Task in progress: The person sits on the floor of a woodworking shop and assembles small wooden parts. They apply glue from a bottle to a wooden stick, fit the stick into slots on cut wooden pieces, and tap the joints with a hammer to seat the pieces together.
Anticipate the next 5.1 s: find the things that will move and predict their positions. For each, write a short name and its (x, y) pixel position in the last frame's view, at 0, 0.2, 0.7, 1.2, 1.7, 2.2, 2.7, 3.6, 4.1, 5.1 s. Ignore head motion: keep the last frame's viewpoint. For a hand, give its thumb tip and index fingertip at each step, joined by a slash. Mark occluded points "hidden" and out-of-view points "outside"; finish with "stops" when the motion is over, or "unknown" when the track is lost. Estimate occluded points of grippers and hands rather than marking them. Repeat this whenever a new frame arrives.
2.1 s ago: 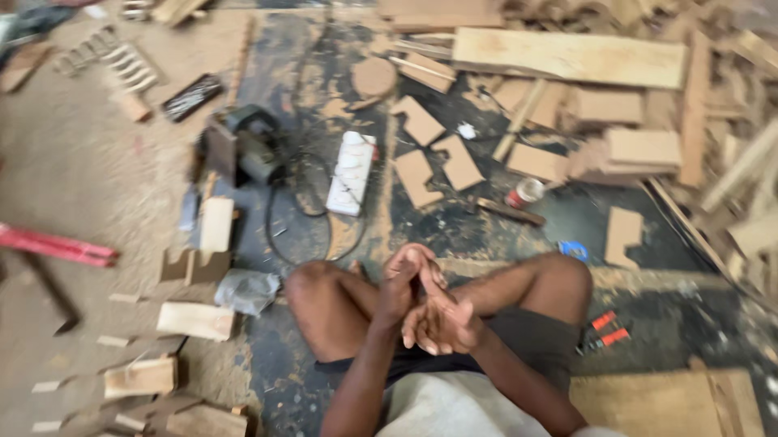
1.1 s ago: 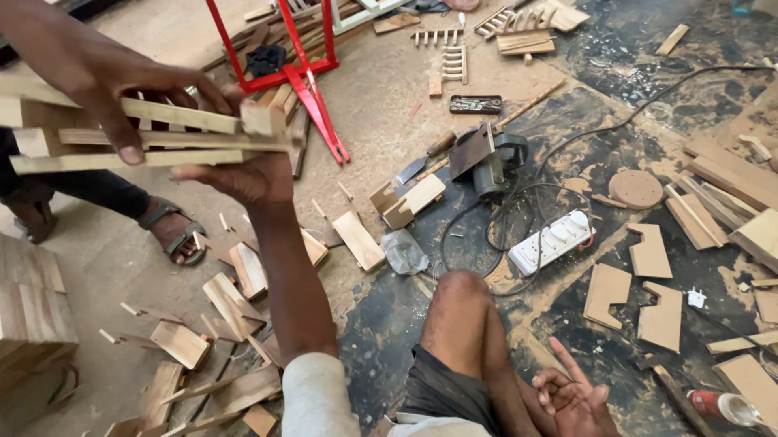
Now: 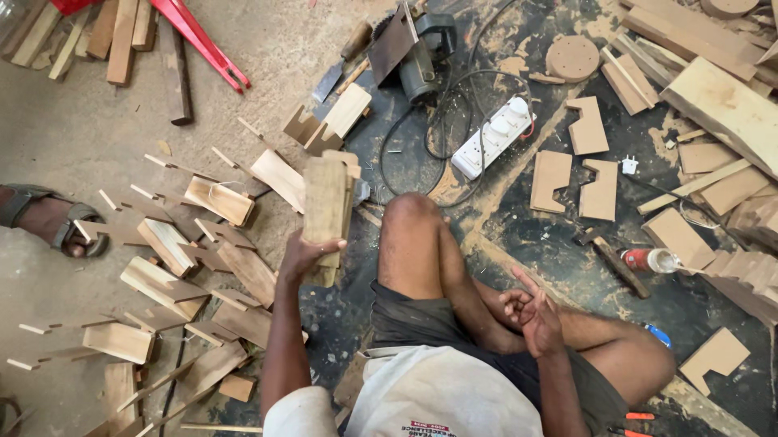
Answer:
wooden plank with end block: (326, 204) (340, 220) (346, 218) (373, 204) (518, 243) (567, 236) stops
stack of wooden planks with end blocks: (328, 249) (335, 253) (350, 243) (354, 221) stops
thin wooden glue stick: (690, 268) (690, 268) (690, 268) (690, 268) (690, 268) (690, 268) (690, 268) (690, 269) (688, 272) (730, 298)
left hand: (342, 241)/(332, 230) (355, 247)/(339, 236) (357, 245)/(326, 222) (383, 236)/(387, 202) (498, 260)/(498, 202) (529, 233)/(543, 216) stops
right hand: (545, 291)/(516, 270) (542, 289)/(518, 272) (532, 285)/(514, 272) (502, 282)/(497, 258) (555, 279)/(548, 265) (600, 253)/(606, 241) (646, 271)/(647, 264) (703, 263)/(716, 264) (698, 271)/(710, 266) (763, 301)/(766, 301)

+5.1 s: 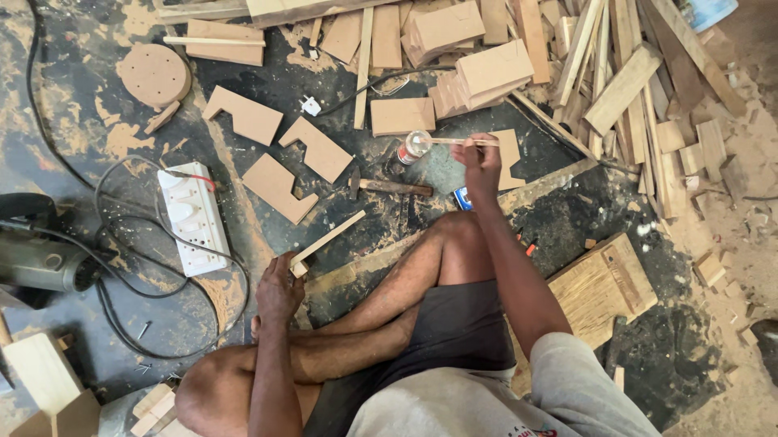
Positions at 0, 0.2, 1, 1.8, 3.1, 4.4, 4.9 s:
thin wooden glue stick: (459, 142) (465, 148) (386, 220) (393, 220) (398, 215) (431, 145) (431, 145)
right hand: (469, 142)/(471, 137) (485, 148)/(484, 147) (399, 217)/(402, 212) (404, 220)/(411, 213) (413, 213)/(426, 203) (436, 153)/(467, 111) (357, 258)/(357, 218)

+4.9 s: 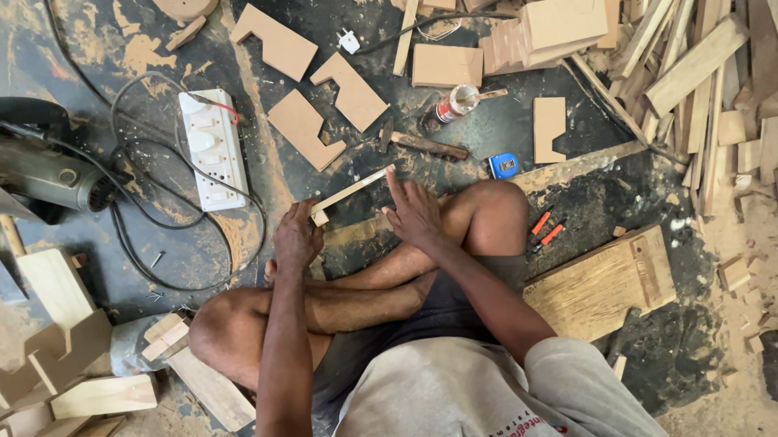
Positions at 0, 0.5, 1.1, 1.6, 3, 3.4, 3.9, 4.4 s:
left hand: (319, 228)/(315, 201) (320, 229)/(314, 202) (321, 228)/(315, 200) (321, 228)/(314, 201) (324, 226)/(318, 201) (325, 225)/(318, 200) (323, 226)/(319, 199) (311, 201)/(298, 171)
right hand: (385, 211)/(392, 169) (378, 216)/(380, 172) (394, 203)/(408, 156) (370, 220)/(373, 175) (440, 146)/(462, 113) (461, 114)/(462, 107) (434, 155)/(453, 142) (394, 174)/(395, 131)

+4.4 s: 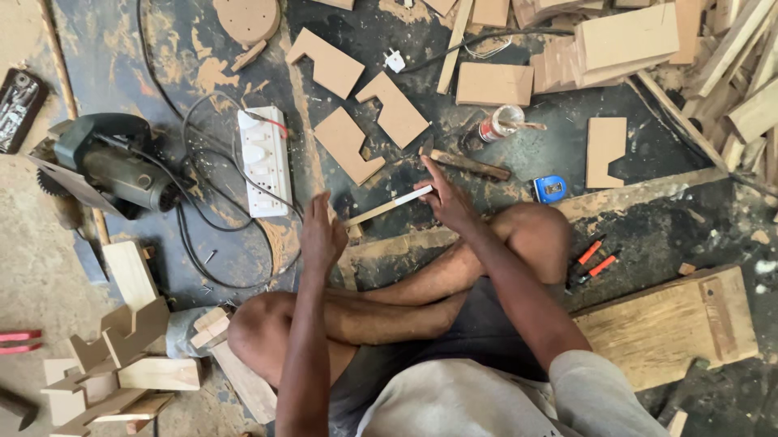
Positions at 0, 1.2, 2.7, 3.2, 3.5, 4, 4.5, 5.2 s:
wooden plank with end block: (389, 206) (395, 211) (384, 218) (395, 210) (388, 208) (390, 203) (387, 204) (353, 225)
notched MDF panel: (345, 144) (323, 134) (369, 189) (389, 166) (391, 169) (399, 165) stops
left hand: (338, 220)/(327, 191) (315, 156)/(310, 148) (360, 167)/(354, 153) (394, 130)/(386, 118) (395, 127)/(388, 118) (406, 122)/(401, 113) (400, 150)/(376, 125) (413, 204)/(410, 186)
right hand: (424, 197)/(426, 155) (431, 197)/(439, 152) (436, 202)/(447, 156) (439, 190)/(448, 151) (436, 189)/(446, 149) (441, 184)/(454, 149) (435, 181)/(462, 145) (431, 186)/(457, 152)

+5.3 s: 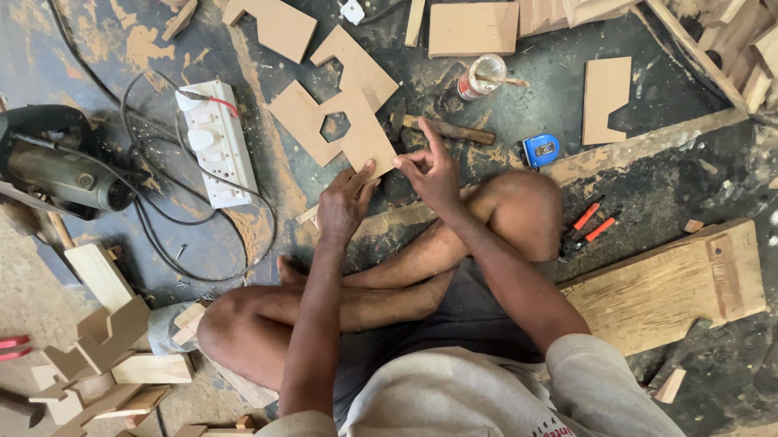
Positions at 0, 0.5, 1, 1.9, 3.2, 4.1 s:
wooden plank with end block: (311, 215) (311, 219) (310, 222) (337, 194) (331, 205) (314, 212)
left hand: (377, 182)/(371, 164) (376, 185)/(370, 166) (374, 189)/(371, 167) (157, 298)/(153, 288) (218, 249)/(201, 239) (371, 173)/(366, 166)
right hand: (396, 161)/(423, 118) (398, 161)/(425, 124) (392, 162)/(416, 124) (383, 163)/(407, 125) (389, 168)/(413, 132) (394, 163)/(417, 126)

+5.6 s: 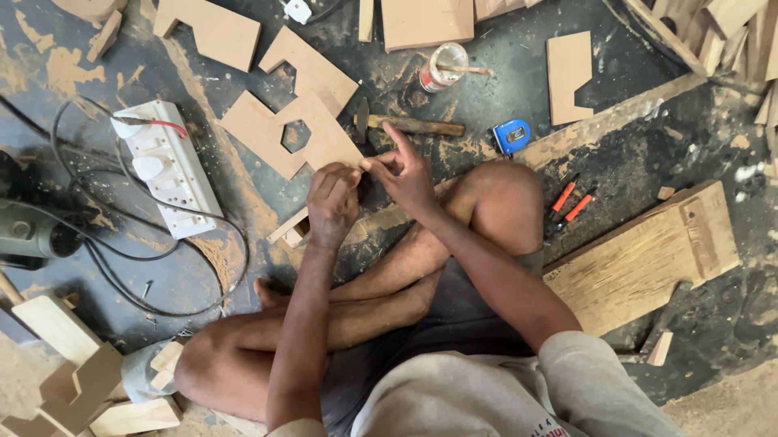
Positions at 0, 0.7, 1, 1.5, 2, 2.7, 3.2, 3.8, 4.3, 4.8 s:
wooden plank with end block: (291, 225) (281, 234) (282, 233) (279, 235) (280, 231) (280, 232) (282, 231) (281, 234) (276, 239) (277, 239)
notched MDF panel: (323, 134) (316, 144) (315, 144) (313, 142) (314, 140) (314, 139) (317, 140) (317, 143) (320, 149) (323, 150)
hammer with wooden handle: (413, 125) (386, 124) (409, 159) (396, 182) (389, 182) (387, 182) (402, 187) (398, 161) (363, 133) (360, 142)
left hand: (351, 179)/(354, 176) (346, 185)/(348, 183) (344, 185)/(341, 181) (347, 186)/(336, 177) (347, 183)/(337, 174) (347, 183)/(337, 171) (347, 181)/(338, 170) (346, 184)/(335, 173) (352, 205)/(337, 172) (348, 193)/(339, 163)
right hand: (368, 162)/(388, 120) (407, 151)/(416, 101) (413, 187)/(427, 156) (411, 208)/(420, 169) (412, 207)/(396, 178) (414, 207)/(396, 179) (405, 209)/(400, 182) (397, 197)/(410, 153) (355, 173)/(371, 110) (358, 173)/(367, 118)

